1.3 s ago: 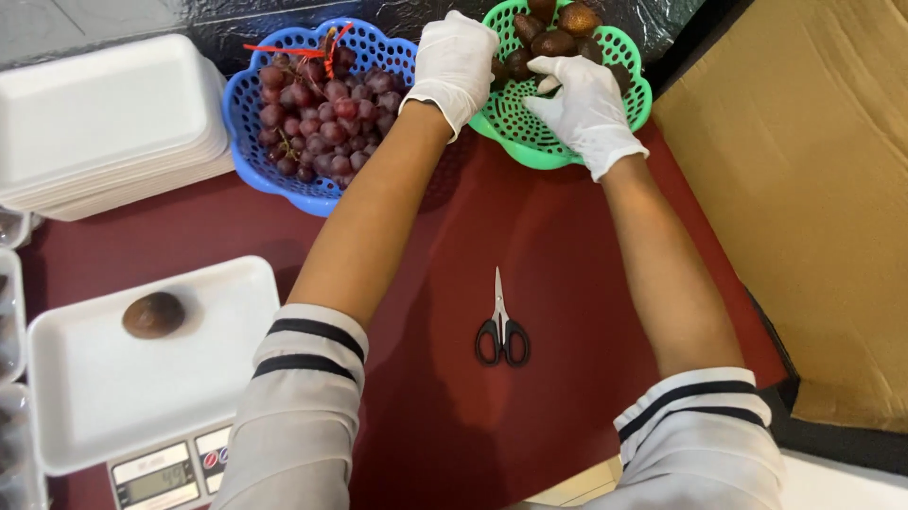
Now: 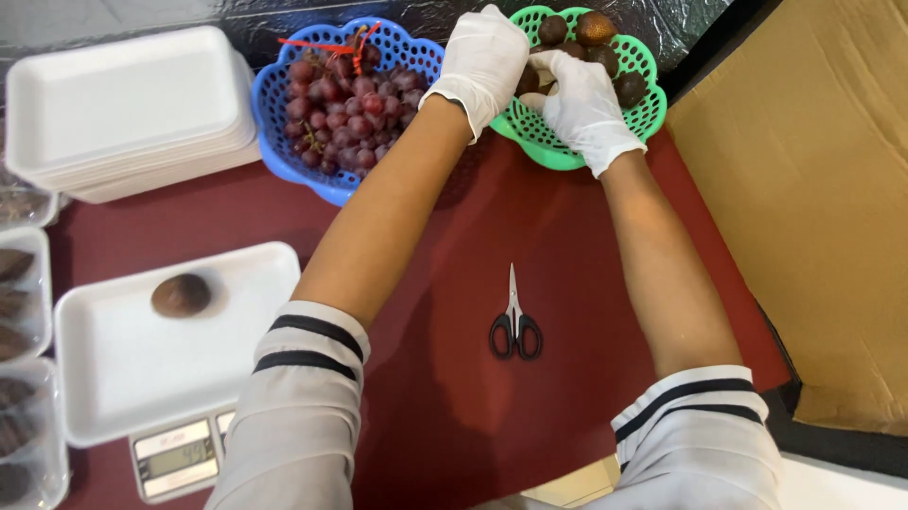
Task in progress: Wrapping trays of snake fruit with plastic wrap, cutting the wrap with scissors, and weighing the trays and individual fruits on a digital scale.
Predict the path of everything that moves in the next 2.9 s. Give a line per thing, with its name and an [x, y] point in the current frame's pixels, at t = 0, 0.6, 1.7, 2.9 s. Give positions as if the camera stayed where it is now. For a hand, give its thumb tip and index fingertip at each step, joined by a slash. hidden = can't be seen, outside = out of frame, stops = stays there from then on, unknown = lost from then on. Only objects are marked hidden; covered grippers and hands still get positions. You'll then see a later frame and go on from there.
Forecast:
brown snake fruit: [526, 78] [385, 155] [226, 304] [220, 307]
left hand: [491, 58]/[499, 51] [377, 159]/[357, 140] [213, 322]/[179, 292] [204, 323]/[178, 301]
right hand: [524, 102]/[528, 65] [397, 194]/[371, 144] [256, 318]/[226, 279] [245, 326]/[219, 289]

